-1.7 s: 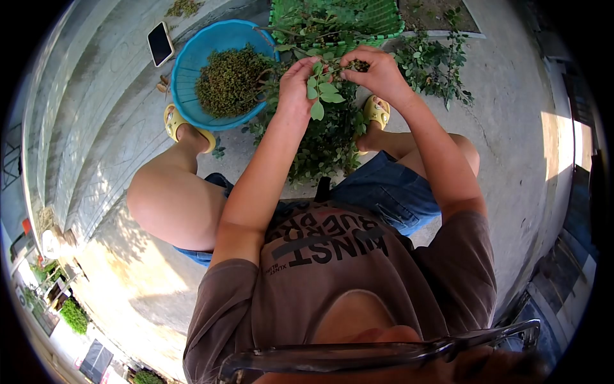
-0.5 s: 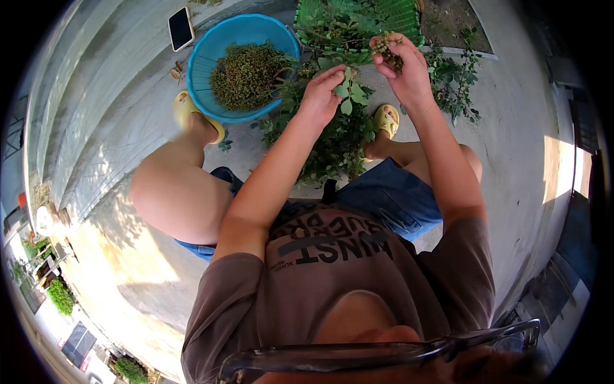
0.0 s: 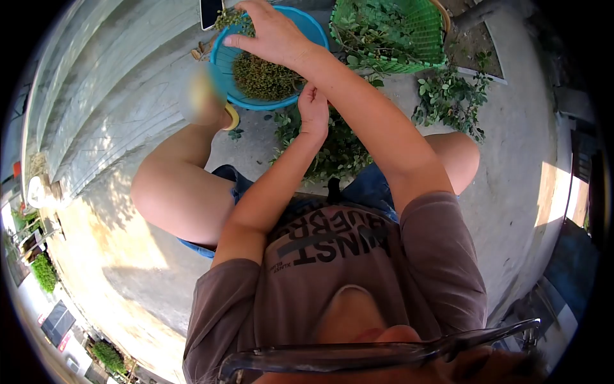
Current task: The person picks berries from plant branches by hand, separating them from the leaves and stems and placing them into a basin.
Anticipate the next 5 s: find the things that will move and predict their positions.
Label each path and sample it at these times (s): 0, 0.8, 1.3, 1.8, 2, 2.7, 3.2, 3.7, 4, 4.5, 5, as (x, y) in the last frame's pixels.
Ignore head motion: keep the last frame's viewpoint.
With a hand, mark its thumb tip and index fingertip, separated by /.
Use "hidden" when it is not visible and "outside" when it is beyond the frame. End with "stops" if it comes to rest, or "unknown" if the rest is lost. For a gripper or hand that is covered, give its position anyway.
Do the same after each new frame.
small leafy sprig with berries: hidden (333, 68) (337, 71) (342, 74) (347, 74) (367, 75) (368, 76) (366, 80) (368, 82) (373, 83) (343, 75)
small green berry cluster: hidden hidden hidden hidden hidden hidden hidden hidden hidden (384, 80) (409, 69)
left hand: (326, 83)/(330, 81) (331, 76)/(329, 73) (333, 76)/(331, 77) (335, 79)/(333, 81) (323, 75)/(321, 73) (360, 80)/(358, 70) (362, 78)/(362, 72) (359, 77)/(359, 71) (365, 84)/(365, 77) (368, 80)/(365, 76) (341, 62)/(344, 60)
right hand: (244, 17)/(251, 5) (339, 80)/(343, 67) (341, 77)/(343, 76) (348, 82)/(348, 82) (359, 88)/(357, 88) (385, 85)/(391, 85) (380, 91)/(387, 88) (376, 93)/(384, 88) (378, 95)/(382, 90) (380, 87)/(383, 88) (408, 76)/(411, 72)

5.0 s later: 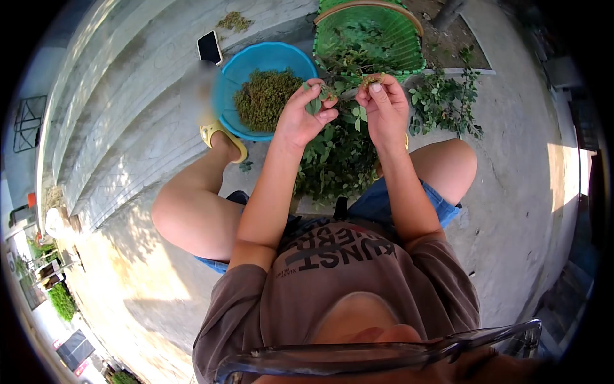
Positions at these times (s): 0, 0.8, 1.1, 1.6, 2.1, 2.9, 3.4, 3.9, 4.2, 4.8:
small leafy sprig with berries: (319, 98) (322, 95) (299, 89) hidden hidden hidden hidden hidden hidden hidden
small green berry cluster: (372, 80) (355, 96) (351, 88) hidden hidden hidden hidden hidden hidden hidden
leafy twig: hidden hidden hidden hidden (305, 111) (309, 100) (306, 97) (303, 104) (303, 104) (313, 87)
left hand: (316, 87)/(318, 85) (319, 88)/(320, 87) (300, 82)/(300, 80) (344, 160)/(343, 144) (282, 121)/(277, 127) (304, 114)/(304, 111) (300, 110)/(299, 110) (296, 119)/(295, 119) (294, 118)/(292, 119) (296, 116)/(298, 109)
right hand: (373, 86)/(375, 82) (336, 95)/(336, 94) (341, 84)/(341, 82) (242, 75)/(244, 56) (320, 114)/(324, 109) (320, 105)/(319, 98) (314, 104)/(318, 100) (311, 111)/(314, 107) (311, 113)/(314, 110) (326, 96)/(321, 94)

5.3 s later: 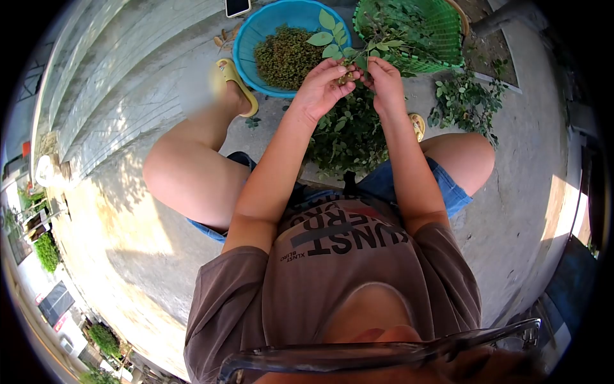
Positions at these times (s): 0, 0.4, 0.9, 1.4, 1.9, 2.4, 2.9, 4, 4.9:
leafy twig: (355, 51) (356, 56) (360, 66) (356, 77) (359, 87) (354, 90) (362, 99) hidden hidden
small green berry cluster: (345, 77) (337, 81) (333, 77) hidden hidden hidden hidden hidden hidden
left hand: (342, 68)/(341, 65) (340, 67)/(337, 66) (346, 80)/(343, 72) (302, 55)/(298, 50) (352, 76)/(354, 74) (349, 74)/(350, 73) (351, 74)/(354, 76) (305, 46)/(304, 47) (368, 54)/(372, 51)
right hand: (366, 62)/(361, 60) (363, 66)/(357, 64) (366, 74)/(361, 73) (364, 79)/(361, 76) (363, 81)/(360, 80) (357, 85)/(355, 85) (354, 89)/(357, 86) (357, 87)/(359, 80) (376, 51)/(377, 47)

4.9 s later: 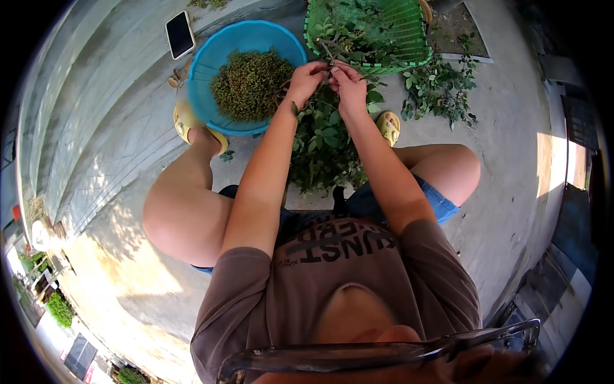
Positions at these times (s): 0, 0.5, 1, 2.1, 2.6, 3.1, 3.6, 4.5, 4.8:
long leafy berry branch: (334, 77) (410, 83) (424, 88) (412, 80) (400, 73) (395, 73) (374, 67) (362, 71) (362, 72)
left hand: (326, 71)/(330, 66) (377, 65)/(375, 63) (383, 66)/(382, 67) (385, 57)/(384, 56) (379, 51)/(380, 51) (381, 55)/(379, 55) (357, 40)/(357, 39) (354, 47)/(357, 45) (355, 50)/(355, 46)
right hand: (334, 69)/(334, 63) (392, 53)/(394, 55) (405, 58)/(405, 58) (406, 64)/(403, 63) (381, 76)/(388, 63) (389, 67)/(390, 65) (407, 76)/(402, 72) (357, 78)/(350, 71) (356, 78)/(353, 76)

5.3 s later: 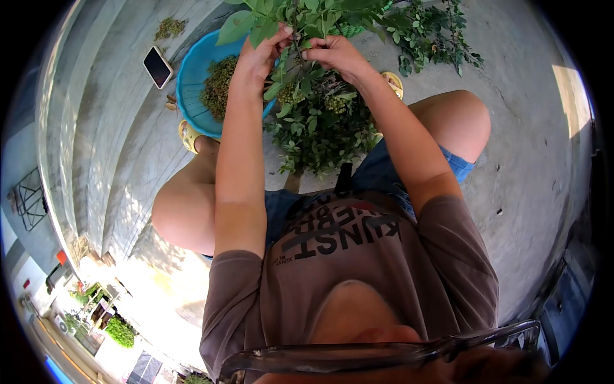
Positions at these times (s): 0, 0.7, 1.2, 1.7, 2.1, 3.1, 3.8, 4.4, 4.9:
long leafy berry branch: (303, 43) (325, 63) (329, 69) (335, 69) (312, 40) (289, 88) (274, 94) stops
small green berry cluster: hidden hidden hidden hidden hidden (296, 136) (285, 134) (180, 92) hidden
left hand: (285, 28)/(286, 26) (304, 34)/(305, 32) (307, 33)/(308, 30) (313, 34)/(313, 30) (284, 24)/(286, 24) (271, 123)/(282, 111) (248, 121)/(250, 122) (282, 159)/(279, 148) (295, 129)/(288, 118)
right hand: (303, 55)/(307, 55) (310, 53)/(318, 54) (311, 46)/(320, 52) (324, 44)/(329, 57) (337, 46)/(343, 52) (299, 129)/(299, 131) (283, 135)/(287, 133) (185, 87)/(181, 82) (254, 144)/(251, 141)

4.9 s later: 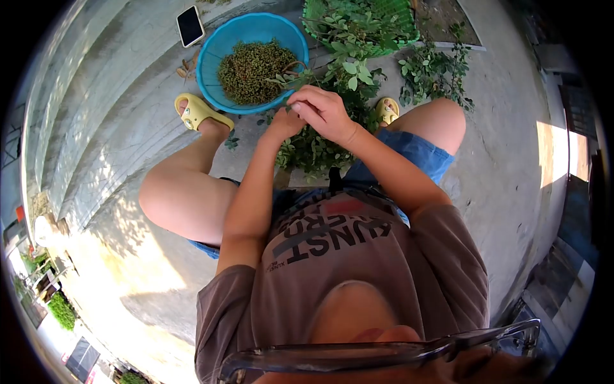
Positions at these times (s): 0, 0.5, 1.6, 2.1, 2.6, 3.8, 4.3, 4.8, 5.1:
long leafy berry branch: (343, 65) (346, 60) (393, 11) (388, 5) (390, 2) (385, 9) (385, 6) (384, 9) (392, 8)
left hand: (309, 118)/(304, 108) (323, 121)/(318, 119) (321, 26)/(319, 24) (350, 7)/(340, 2) (341, 12)/(343, 6) (351, 32)/(353, 29) (350, 28)/(348, 22) (349, 36)/(346, 31) (349, 24)/(341, 12)
right hand: (297, 103)/(293, 101) (356, 76)/(356, 64) (371, 17)/(368, 11) (371, 8)/(367, 8) (376, 7)/(372, 5) (377, 19)/(373, 16) (370, 22)/(368, 12) (371, 21)/(365, 11) (375, 14)/(375, 7)

